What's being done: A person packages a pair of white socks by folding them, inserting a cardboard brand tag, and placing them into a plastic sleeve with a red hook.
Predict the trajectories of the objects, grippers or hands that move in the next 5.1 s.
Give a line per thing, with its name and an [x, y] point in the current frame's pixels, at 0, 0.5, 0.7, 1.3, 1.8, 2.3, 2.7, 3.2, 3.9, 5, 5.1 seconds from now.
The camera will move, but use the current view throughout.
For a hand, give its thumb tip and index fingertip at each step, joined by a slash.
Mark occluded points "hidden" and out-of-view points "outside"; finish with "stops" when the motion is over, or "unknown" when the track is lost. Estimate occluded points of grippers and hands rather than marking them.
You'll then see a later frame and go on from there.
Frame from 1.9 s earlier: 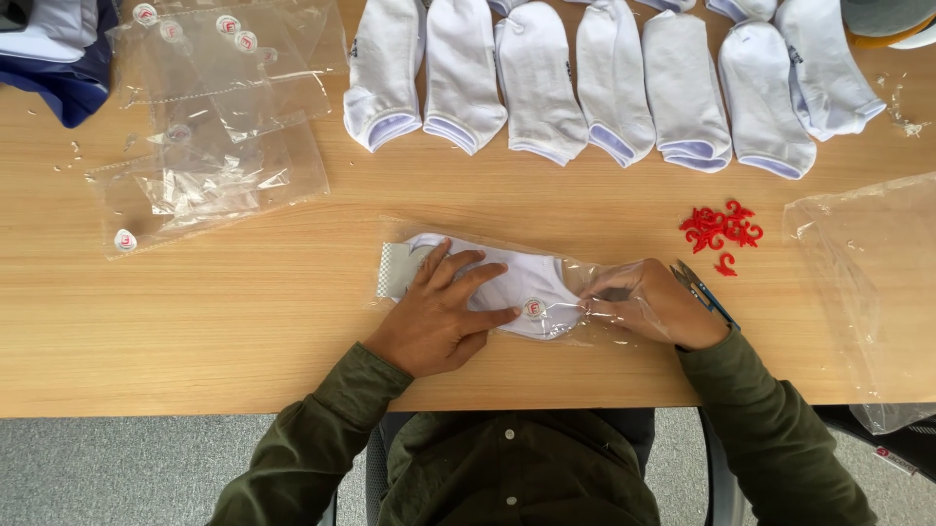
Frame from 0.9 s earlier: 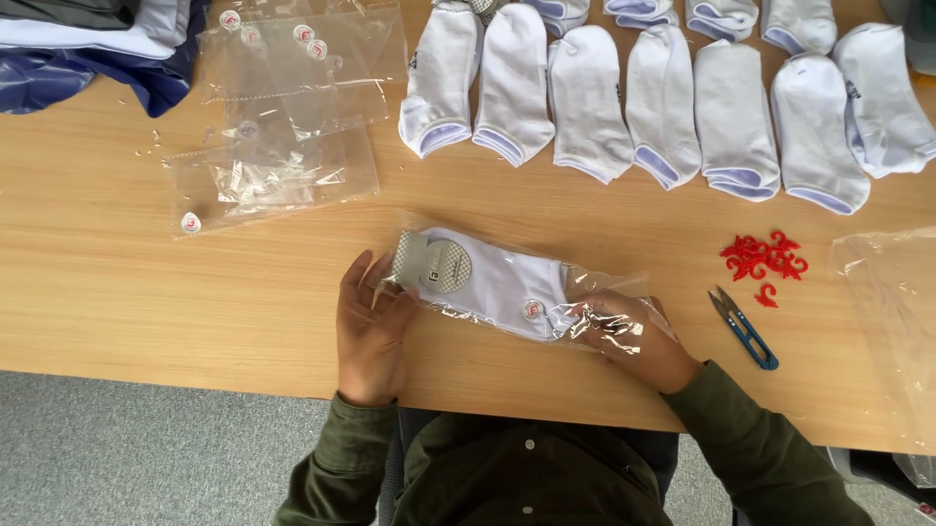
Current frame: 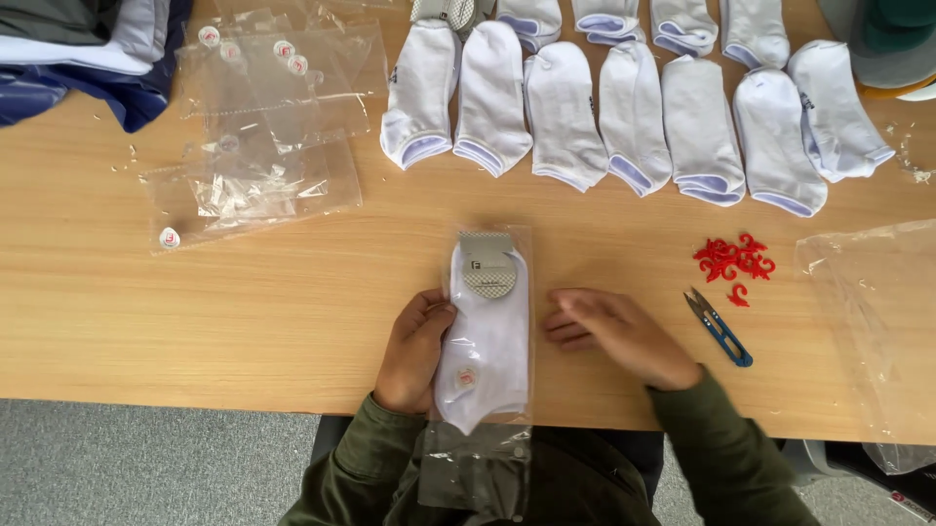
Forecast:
white socks with tag in clear plastic sleeve: [487, 348] [498, 330] [498, 317] [500, 335] [506, 351] [515, 351] [508, 312] [460, 277] [483, 294] [490, 333] [492, 337]
left hand: [448, 309]/[456, 294] [456, 297]/[455, 287] [450, 299]/[444, 279] [475, 361]/[475, 322] [462, 284]/[469, 272] [487, 273]/[488, 274] [473, 275]/[473, 261] [406, 269]/[406, 257] [426, 319]/[411, 323] [435, 327]/[446, 302] [447, 327]/[438, 295]
right hand: [564, 300]/[548, 298] [546, 345]/[541, 291] [543, 408]/[531, 325] [556, 350]/[561, 314] [539, 329]/[528, 297] [522, 336]/[526, 301] [557, 313]/[546, 280] [616, 361]/[589, 359] [562, 356]/[569, 322] [559, 372]/[554, 385] [562, 376]/[566, 395]

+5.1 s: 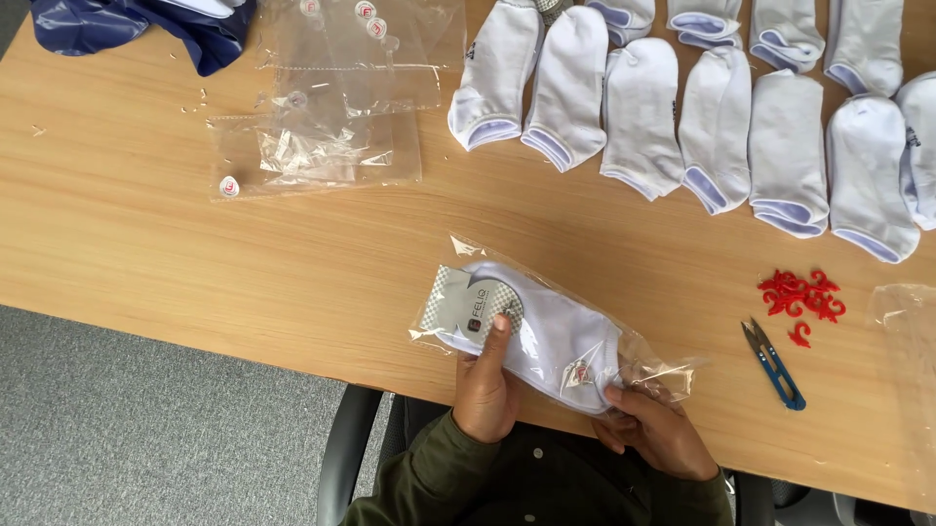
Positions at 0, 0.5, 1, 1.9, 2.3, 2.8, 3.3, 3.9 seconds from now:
white socks with tag in clear plastic sleeve: [541, 335] [546, 370] [571, 397] [585, 391] [573, 385] [567, 372] [549, 345] [611, 366]
small red plastic hook: [800, 335] [800, 335] [800, 335] [800, 335] [800, 335] [800, 335] [810, 319] [835, 319]
left hand: [502, 318]/[491, 283] [550, 351]/[562, 315] [586, 393]/[601, 374] [551, 337]/[553, 380] [531, 304]/[566, 333] [564, 313]/[579, 296] [538, 285]/[544, 279] [603, 330]/[610, 331]
right hand: [606, 386]/[608, 405] [800, 369]/[810, 349] [598, 370]/[604, 341] [631, 323]/[634, 305] [597, 393]/[615, 270] [603, 374]/[607, 291] [811, 325]/[813, 309] [851, 328]/[868, 310]

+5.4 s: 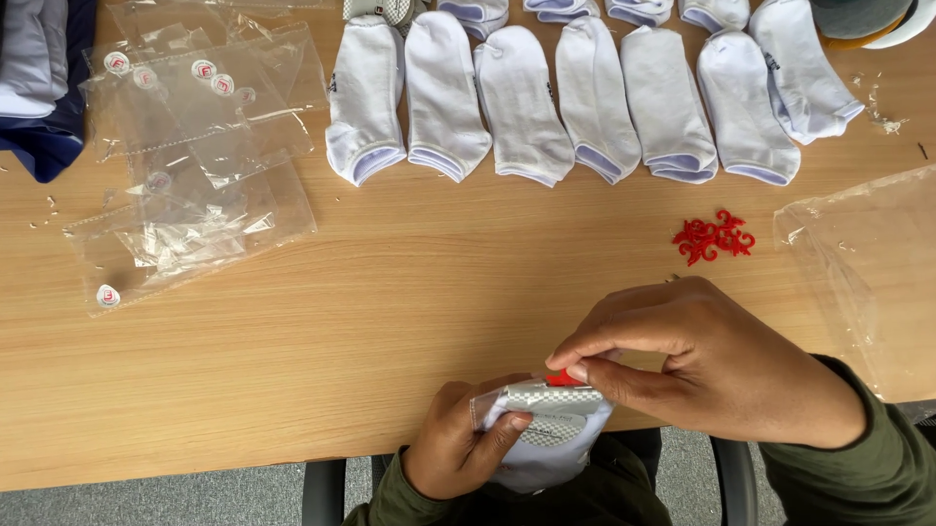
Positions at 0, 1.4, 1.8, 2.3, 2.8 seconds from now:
white socks with tag in clear plastic sleeve: [544, 435] [555, 440] [547, 435] [530, 428] [519, 397]
small red plastic hook: [565, 378] [562, 387] [558, 376] [529, 310] [485, 255]
left hand: [526, 420]/[537, 379] [530, 440]/[555, 389] [552, 452]/[562, 382] [528, 389]/[547, 372] [499, 345]/[518, 317]
right hand: [573, 373]/[549, 371] [577, 378]/[549, 375] [573, 372]/[546, 365] [577, 298]/[553, 276] [572, 255]/[549, 227]

